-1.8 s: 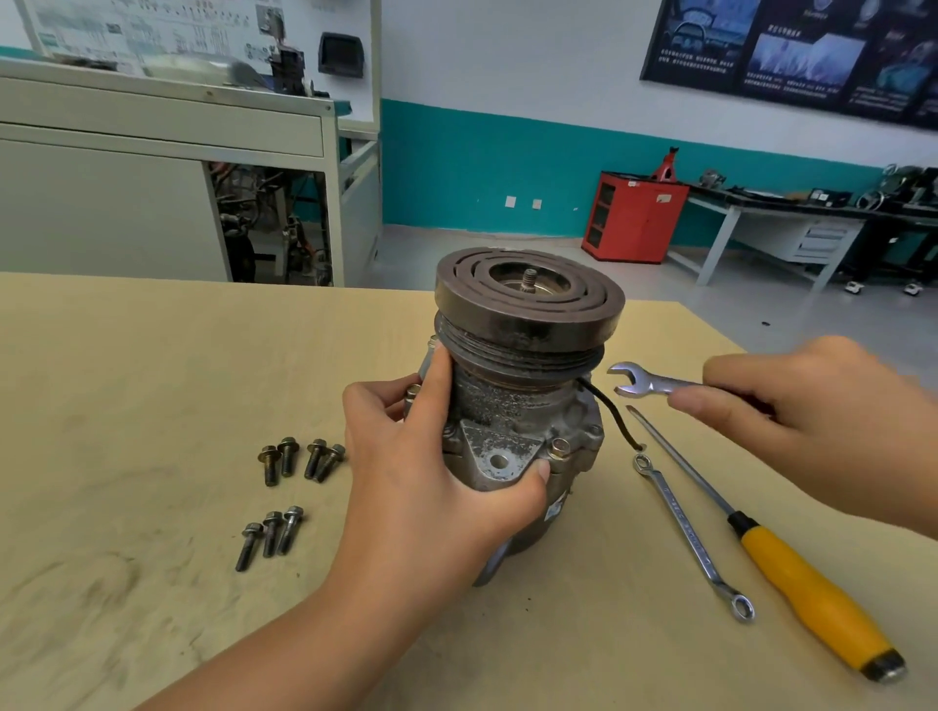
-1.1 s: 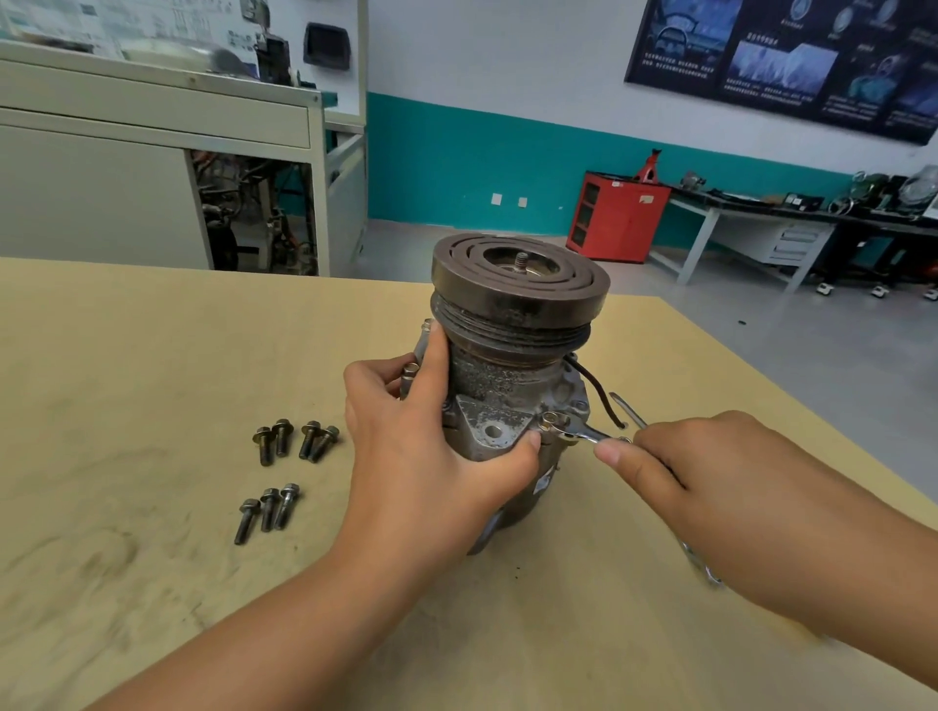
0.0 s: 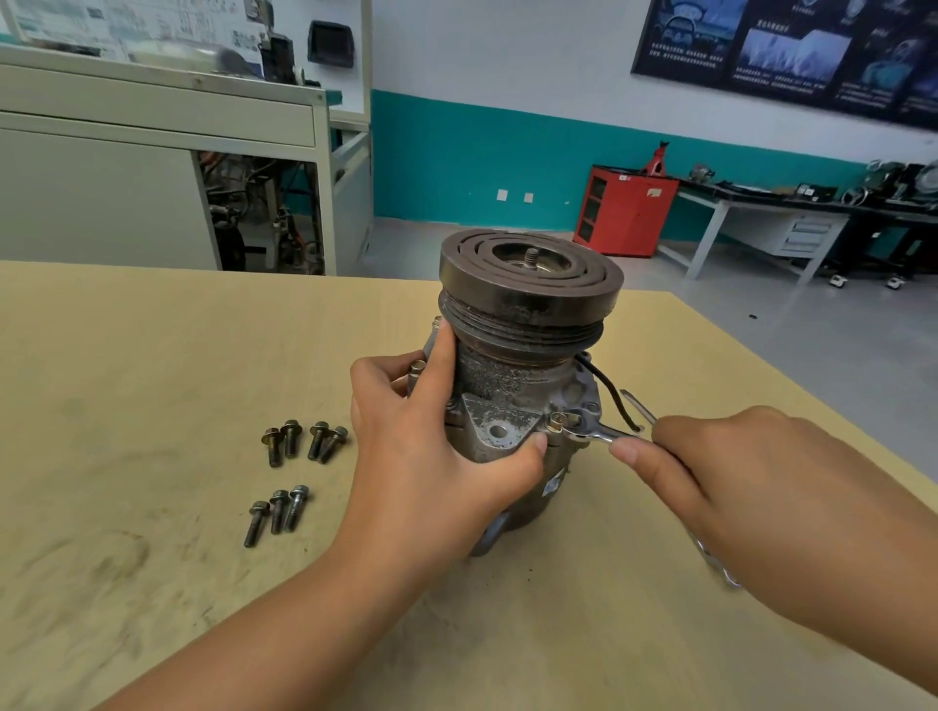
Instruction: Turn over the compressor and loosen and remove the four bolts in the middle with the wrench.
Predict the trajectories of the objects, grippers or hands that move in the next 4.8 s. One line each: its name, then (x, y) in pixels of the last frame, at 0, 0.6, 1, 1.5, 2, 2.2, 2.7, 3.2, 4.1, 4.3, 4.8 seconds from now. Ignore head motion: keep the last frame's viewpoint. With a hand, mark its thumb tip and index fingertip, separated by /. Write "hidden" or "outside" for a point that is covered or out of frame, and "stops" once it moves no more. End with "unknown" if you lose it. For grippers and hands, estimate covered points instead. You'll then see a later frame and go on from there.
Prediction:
silver open-end wrench: (674, 463) (651, 391) (673, 447) (689, 518) (673, 433) (640, 342) (692, 504) (666, 417) (683, 474) (647, 401) (694, 484)
right hand: (647, 465)/(683, 496) (616, 395)/(632, 394) (630, 442)/(698, 493) (598, 457)/(672, 522) (587, 409)/(623, 463) (602, 314)/(623, 351) (592, 452)/(669, 524) (579, 421)/(661, 461) (585, 445)/(674, 517) (580, 409)/(642, 444) (594, 453)/(694, 524)

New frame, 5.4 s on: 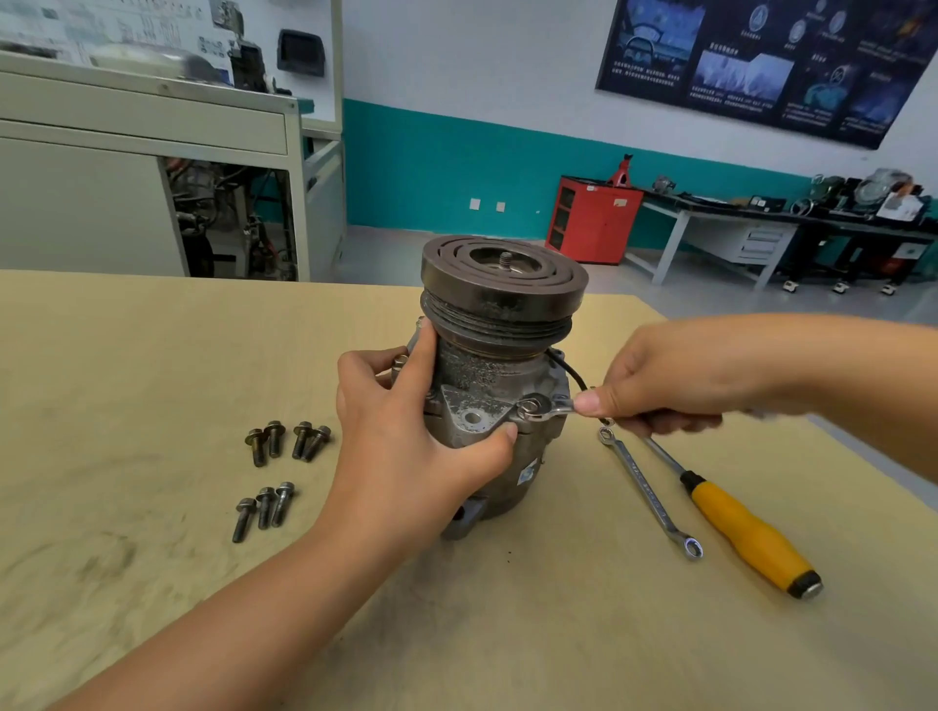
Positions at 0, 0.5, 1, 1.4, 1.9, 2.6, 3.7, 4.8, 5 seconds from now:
silver open-end wrench: (623, 406) (609, 314) (588, 310) (572, 311) (603, 286) (574, 266) (558, 267) (567, 268) (566, 269)
hex flange bolt: (531, 406) (533, 409) (532, 408) (538, 410) (544, 411) (553, 412) (540, 411) stops
left hand: (520, 423)/(442, 302) (570, 292)/(566, 280) (585, 356)/(576, 336) (577, 336)/(570, 337) (566, 345)/(564, 357) (551, 325)/(545, 322) (576, 270)/(568, 258) (584, 281)/(570, 279) (574, 278)/(545, 290)
right hand: (551, 404)/(637, 438) (572, 323)/(604, 312) (553, 330)/(580, 317) (588, 266)/(607, 298) (557, 209)/(645, 190) (568, 200)/(570, 241) (546, 205)/(560, 248) (545, 200)/(555, 240) (568, 192)/(555, 239)

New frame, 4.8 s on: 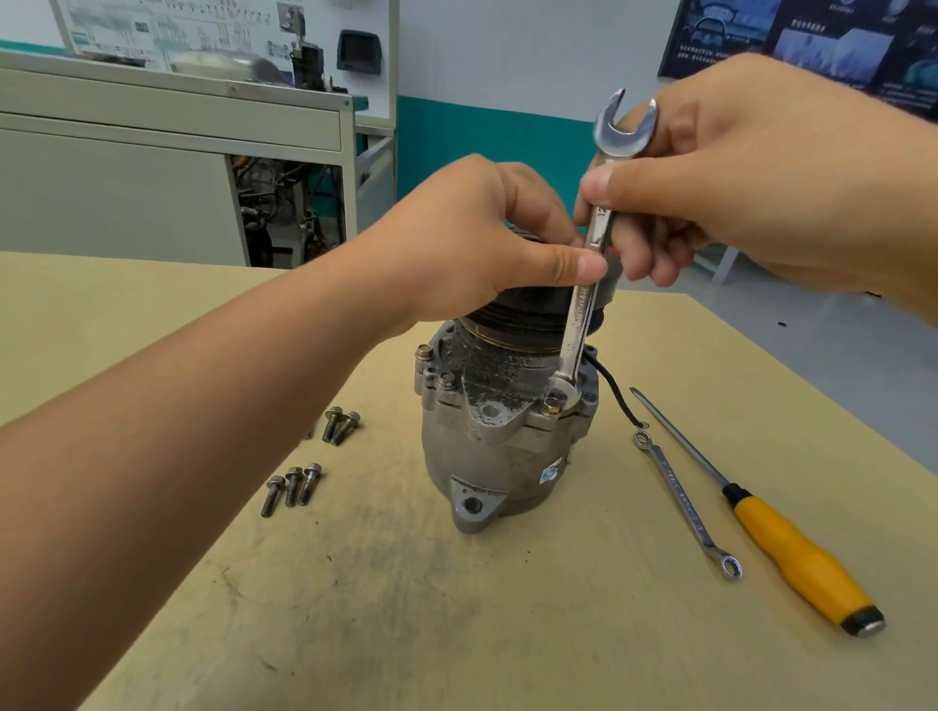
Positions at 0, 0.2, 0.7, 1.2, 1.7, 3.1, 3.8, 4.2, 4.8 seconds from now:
silver open-end wrench: (594, 257) (592, 257) (590, 256) (594, 257) (605, 253) (597, 256) (602, 254) (620, 261) (602, 260)
left hand: (612, 270)/(596, 269) (601, 268)/(570, 280) (604, 265)/(574, 281) (599, 273)/(570, 287) (635, 293)/(618, 282) (627, 283)/(604, 276) (656, 303)/(601, 275) (664, 300)/(598, 296) (635, 282)/(605, 283)
right hand: (572, 184)/(583, 227) (591, 173)/(579, 225) (583, 161)/(586, 237) (596, 170)/(582, 229) (543, 181)/(575, 251) (560, 201)/(581, 241) (548, 209)/(579, 260) (631, 209)/(595, 237) (583, 220)/(597, 238)

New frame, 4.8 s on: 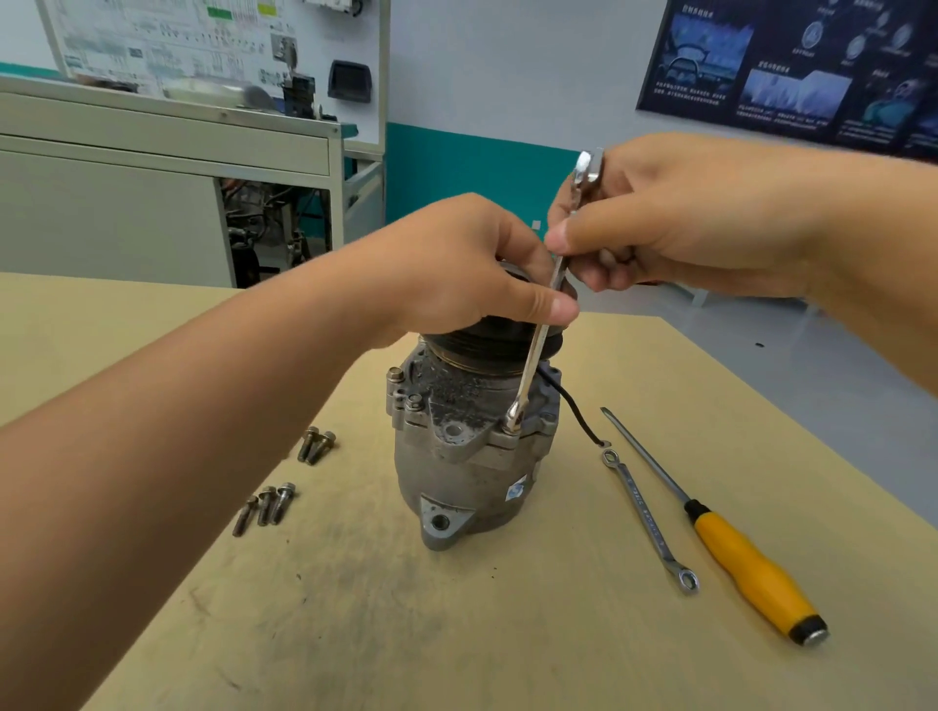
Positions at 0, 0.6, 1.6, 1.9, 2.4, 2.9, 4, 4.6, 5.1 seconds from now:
silver open-end wrench: (553, 290) (534, 286) (561, 294) (557, 286) (531, 286) (549, 291) (550, 287) (560, 290) (561, 283)
left hand: (583, 311)/(557, 311) (578, 316)/(520, 299) (588, 317)/(540, 313) (566, 307)/(567, 303) (556, 314)/(523, 305) (581, 336)/(547, 308) (584, 324)/(562, 310) (603, 318)/(550, 328) (579, 320)/(562, 315)
right hand: (535, 254)/(547, 271) (490, 224)/(503, 279) (520, 222)/(551, 289) (538, 247)/(539, 273) (493, 213)/(508, 287) (522, 235)/(511, 277) (510, 245)/(522, 268) (536, 222)/(531, 282) (536, 248)/(540, 281)

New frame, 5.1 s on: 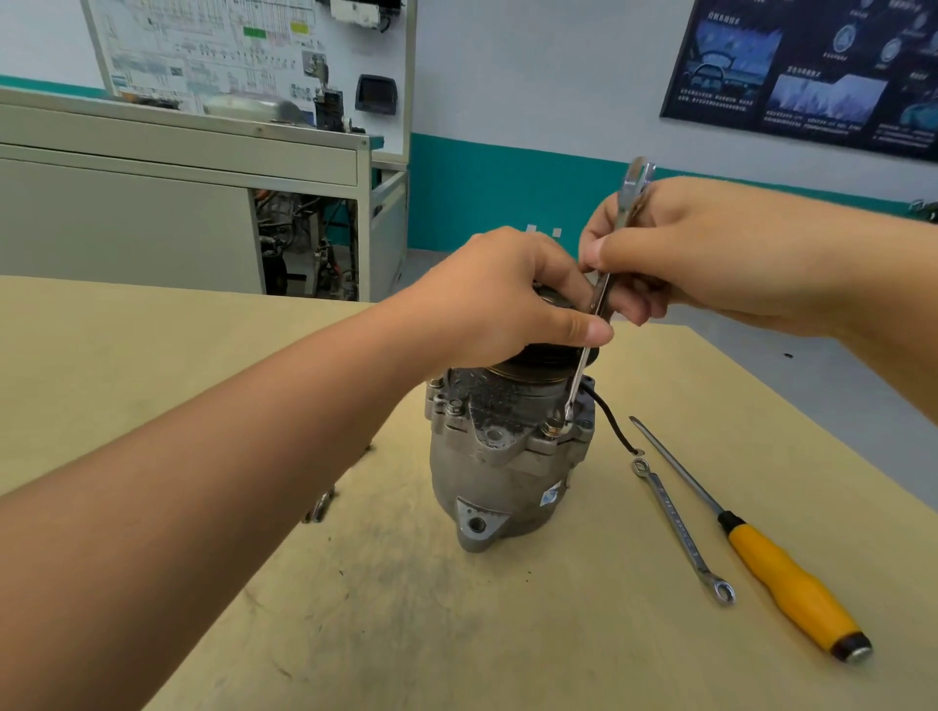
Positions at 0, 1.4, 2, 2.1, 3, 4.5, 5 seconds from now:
silver open-end wrench: (602, 293) (596, 297) (603, 300) (607, 300) (585, 294) (630, 300) (637, 311)
left hand: (620, 329)/(604, 325) (612, 325)/(556, 343) (630, 345)/(592, 343) (640, 337)/(595, 339) (604, 332)/(574, 326) (661, 350)/(633, 345) (663, 366)/(624, 357)
right hand: (578, 260)/(582, 292) (558, 239)/(574, 300) (578, 250)/(590, 287) (606, 245)/(590, 282) (563, 250)/(559, 282) (599, 278)/(607, 308) (616, 292)/(618, 322)

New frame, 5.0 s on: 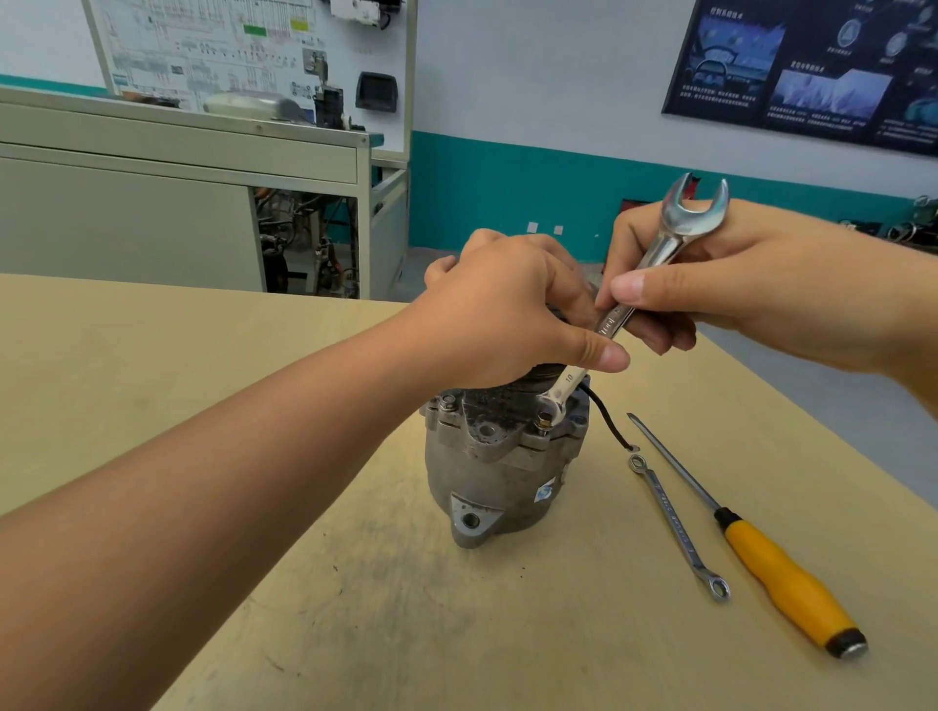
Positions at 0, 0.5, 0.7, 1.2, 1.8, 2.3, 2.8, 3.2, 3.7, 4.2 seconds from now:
silver open-end wrench: (626, 305) (609, 303) (612, 300) (569, 288) (595, 290) (589, 293) (569, 286) (588, 291) (591, 290) (577, 287)
left hand: (651, 360)/(615, 352) (640, 335)/(612, 333) (617, 317)/(613, 323) (601, 314)/(585, 302) (627, 329)/(592, 320) (609, 308)/(602, 307) (603, 300)/(564, 308) (626, 320)/(578, 324) (619, 317)/(588, 320) (604, 336)/(600, 331)
right hand: (605, 285)/(607, 316) (611, 268)/(580, 304) (605, 248)/(603, 302) (536, 252)/(538, 278) (575, 248)/(564, 281) (566, 237)/(560, 280) (528, 234)/(537, 268) (545, 234)/(572, 303) (563, 253)/(564, 263) (548, 249)/(556, 289)

